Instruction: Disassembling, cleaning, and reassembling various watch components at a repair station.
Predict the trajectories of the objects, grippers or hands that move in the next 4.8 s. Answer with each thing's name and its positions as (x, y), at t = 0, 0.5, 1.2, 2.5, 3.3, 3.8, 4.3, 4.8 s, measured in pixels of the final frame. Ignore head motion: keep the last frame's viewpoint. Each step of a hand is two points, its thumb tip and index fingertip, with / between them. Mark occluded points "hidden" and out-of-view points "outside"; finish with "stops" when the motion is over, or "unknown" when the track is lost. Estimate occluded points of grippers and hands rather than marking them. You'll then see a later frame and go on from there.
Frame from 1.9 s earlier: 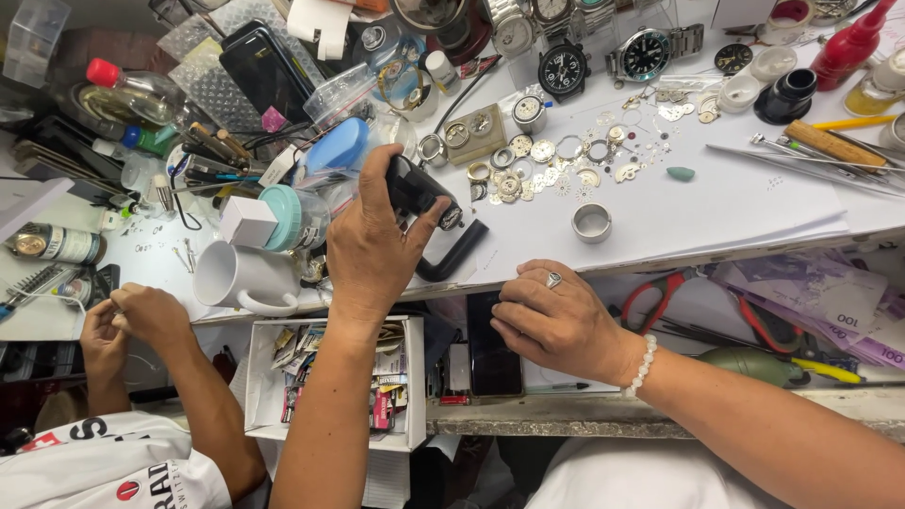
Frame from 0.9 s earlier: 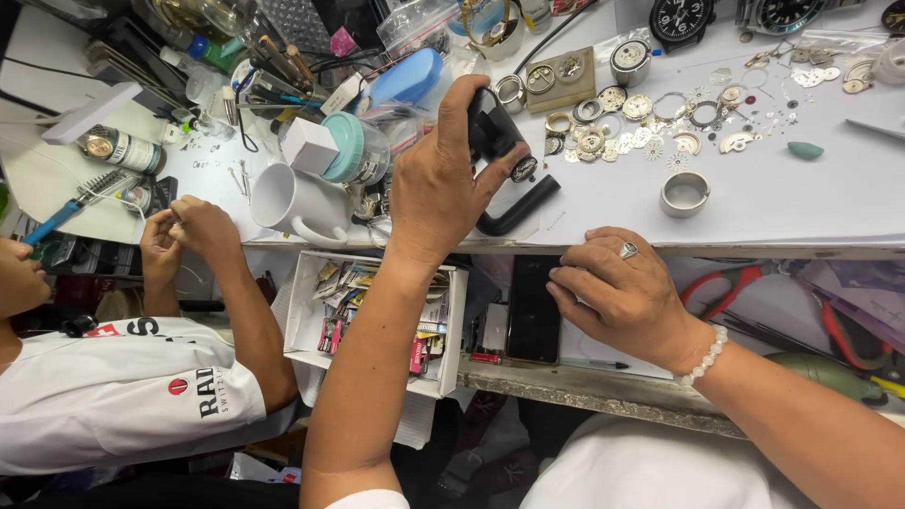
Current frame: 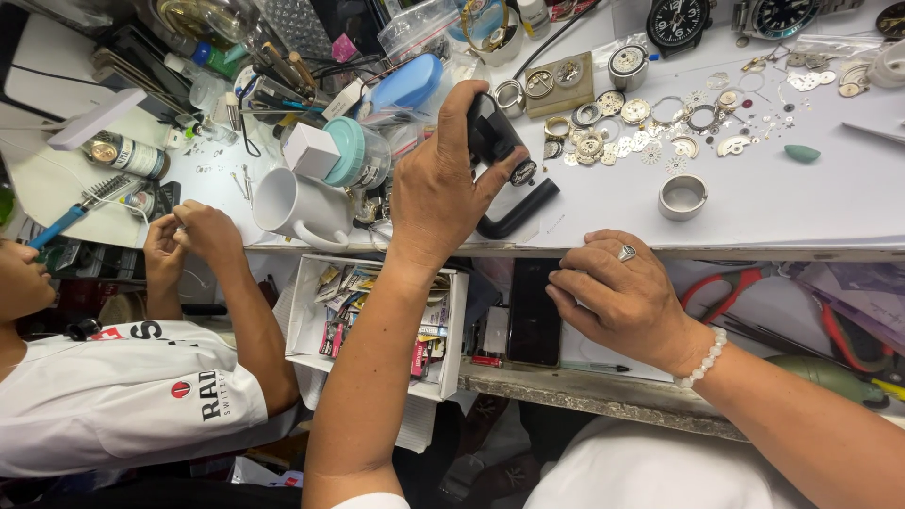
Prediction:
right hand: (549, 280)/(555, 277) (535, 273)/(535, 241) (534, 248)/(531, 225) (541, 246)/(532, 199) (540, 247)/(532, 198) (540, 246)/(533, 198) (511, 207)/(531, 154) (504, 184)/(518, 161)

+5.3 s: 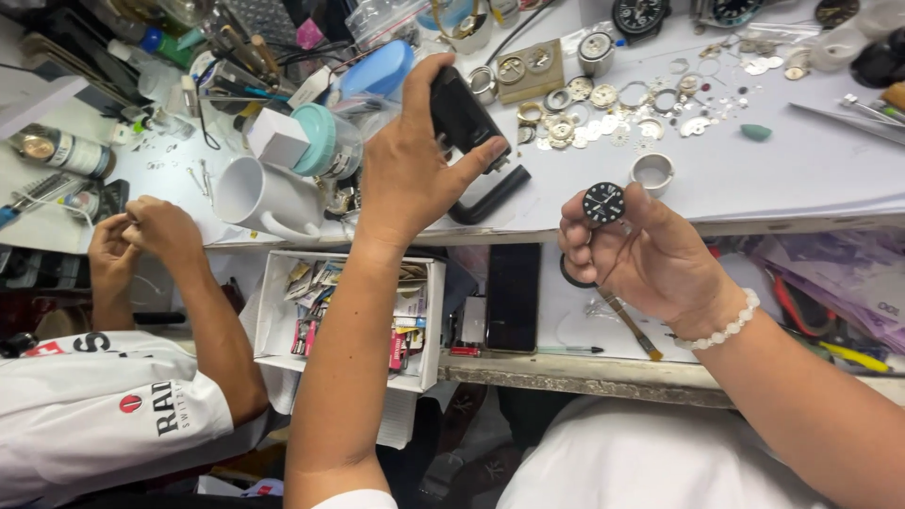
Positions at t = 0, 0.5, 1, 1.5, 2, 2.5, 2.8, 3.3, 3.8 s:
watch movement with black dial: (604, 204) (640, 224) (651, 247) (647, 251) (651, 260) (662, 265) (671, 269) (673, 271) (684, 278)
left hand: (503, 141)/(446, 64) (629, 282)/(578, 167) (671, 274)/(606, 168) (669, 266)/(618, 186) (671, 275)/(619, 195) (678, 283)/(630, 204) (689, 285)/(643, 211) (689, 284)/(652, 219) (702, 289)/(673, 230)
right hand: (633, 189)/(571, 214) (672, 205)/(607, 236) (679, 228)/(630, 238) (694, 244)/(647, 240) (687, 270)/(690, 259) (695, 264)/(693, 272) (700, 264)/(694, 281) (703, 273)/(699, 274) (720, 271)/(706, 299)

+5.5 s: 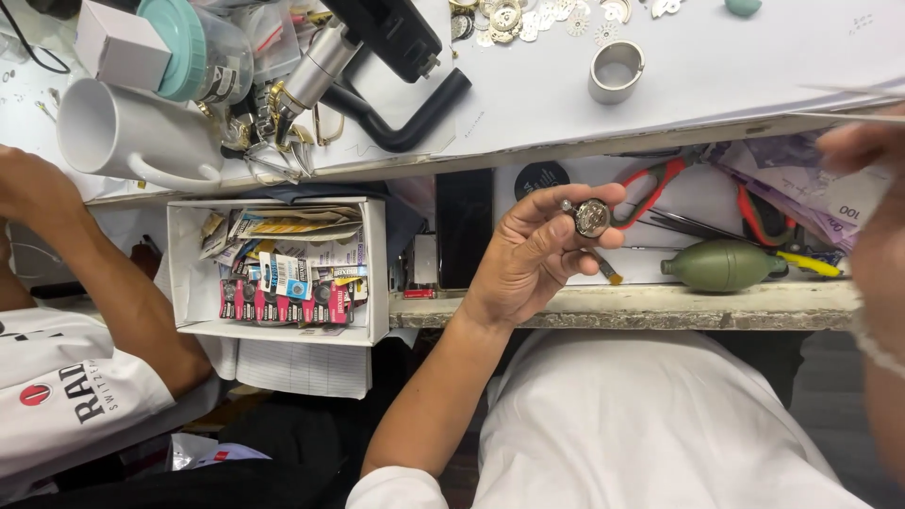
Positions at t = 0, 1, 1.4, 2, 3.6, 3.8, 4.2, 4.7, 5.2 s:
watch movement with black dial: (591, 218) (612, 230) (612, 229) (615, 229) (645, 333) (639, 307) (559, 237) (625, 176) (577, 46)
steel tweezers: (863, 107) (773, 252) (771, 255) (778, 250) (722, 275) (841, 80) (848, 60) (856, 36) (856, 36)
left hand: (570, 221)/(591, 191) (589, 228)/(609, 206) (593, 227)/(615, 205) (596, 228)/(617, 205) (652, 316)/(674, 319) (638, 291)/(664, 293) (554, 251)/(560, 204) (636, 193)/(639, 134) (578, 65)/outside
right hand: outside/(862, 129) (691, 248)/(675, 230) (680, 247)/(669, 231) (688, 245)/(674, 229) (682, 296)/(666, 279) (786, 112)/(775, 109) unknown

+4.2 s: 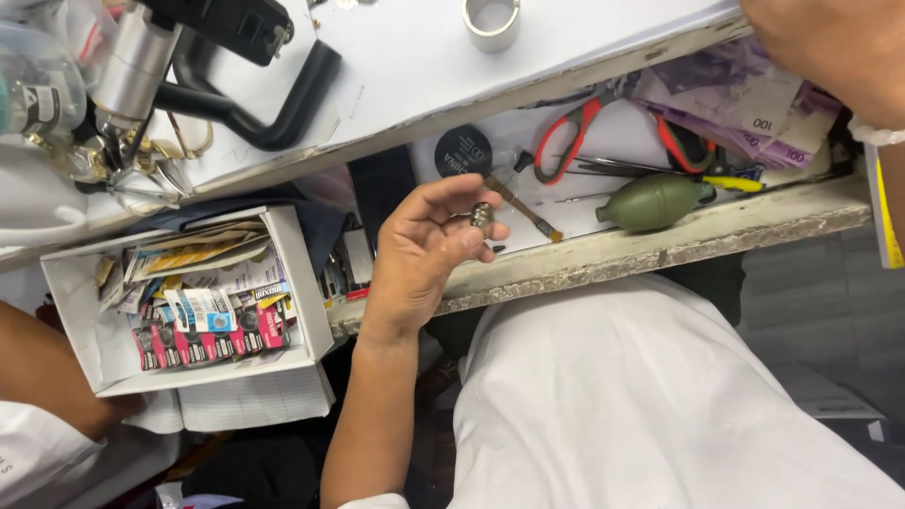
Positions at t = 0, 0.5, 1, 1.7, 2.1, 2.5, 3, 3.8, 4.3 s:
watch movement with black dial: (482, 218) (520, 146) (416, 3) (354, 160) (446, 161) (511, 203) (493, 144) (458, 28) (448, 35)
green rubber air blower: (653, 202) (653, 202) (653, 202) (653, 202) (625, 219) (660, 188) (604, 196) (656, 194) (654, 188)
left hand: (478, 235)/(476, 182) (538, 162)/(521, 97) (434, 26)/outside (377, 171)/(306, 92) (459, 168)/(404, 92) (515, 211)/(481, 131) (551, 235)/(520, 143) (469, 46)/outside (467, 44)/outside

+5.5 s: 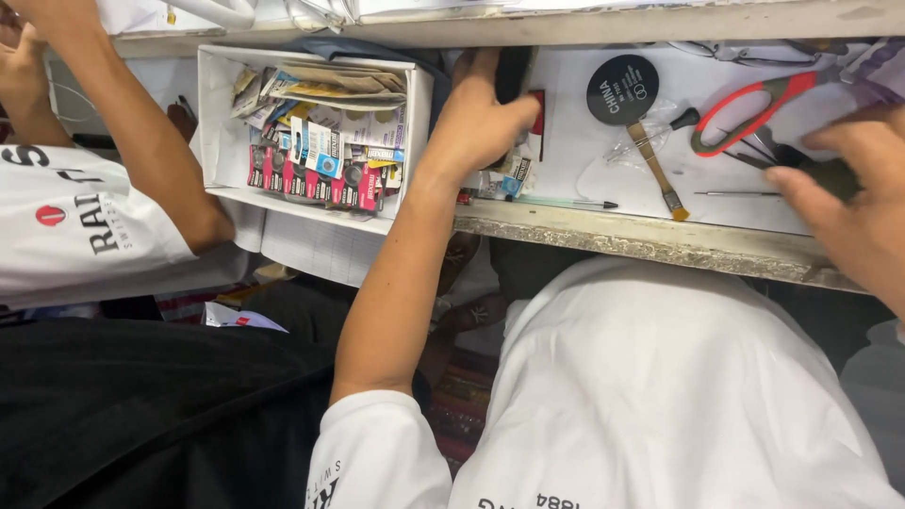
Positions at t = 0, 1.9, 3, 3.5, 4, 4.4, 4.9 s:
black smartphone: (512, 73) (517, 135) stops
steel watch case with black strap: hidden hidden outside outside outside outside (580, 209)
round steel case back: hidden hidden hidden hidden hidden outside (581, 208)
left hand: (524, 104)/(509, 43) outside outside outside outside outside (484, 172)/(599, 123)
right hand: (774, 170)/(811, 143) outside unknown

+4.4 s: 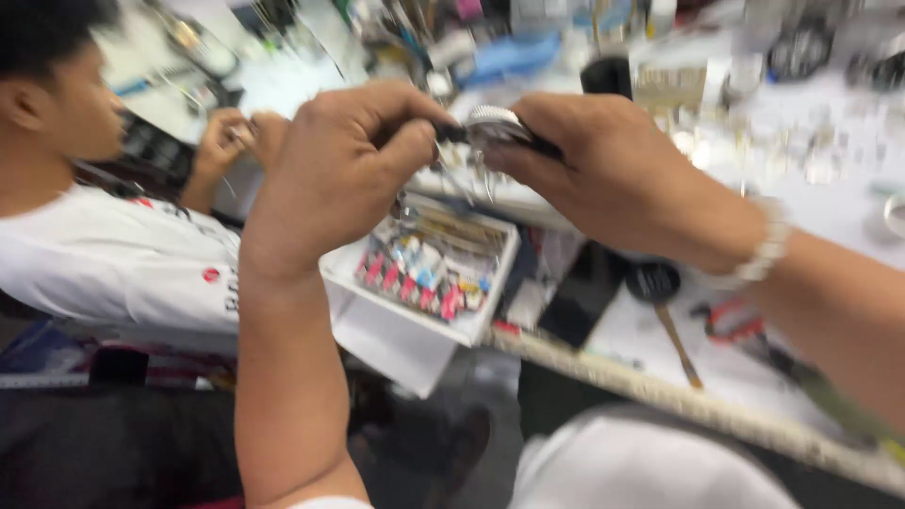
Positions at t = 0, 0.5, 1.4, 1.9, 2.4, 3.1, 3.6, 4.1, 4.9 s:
steel watch case with black strap: (495, 127) (651, 344) (614, 287) (695, 280) (688, 284) (576, 302) (553, 307) (591, 306) (658, 408)
round steel case back: (493, 116) (651, 344) hidden hidden hidden (660, 214) (653, 209) stops
left hand: (427, 130)/(447, 138) (579, 302)/(666, 289) (639, 282)/(660, 257) (717, 298)/(707, 282) (704, 297)/(697, 282) (537, 280)/(563, 260) (574, 336)/(550, 265) (611, 330)/(591, 274) (645, 431)/(674, 379)
right hand: (493, 156)/(541, 159) (653, 348)/(647, 381) (665, 304)/(644, 285) (704, 302)/(676, 307) (701, 307)/(685, 302) (659, 224)/(637, 187) (765, 271)/(786, 257) (823, 409)/(846, 380) (714, 346)/(714, 322)

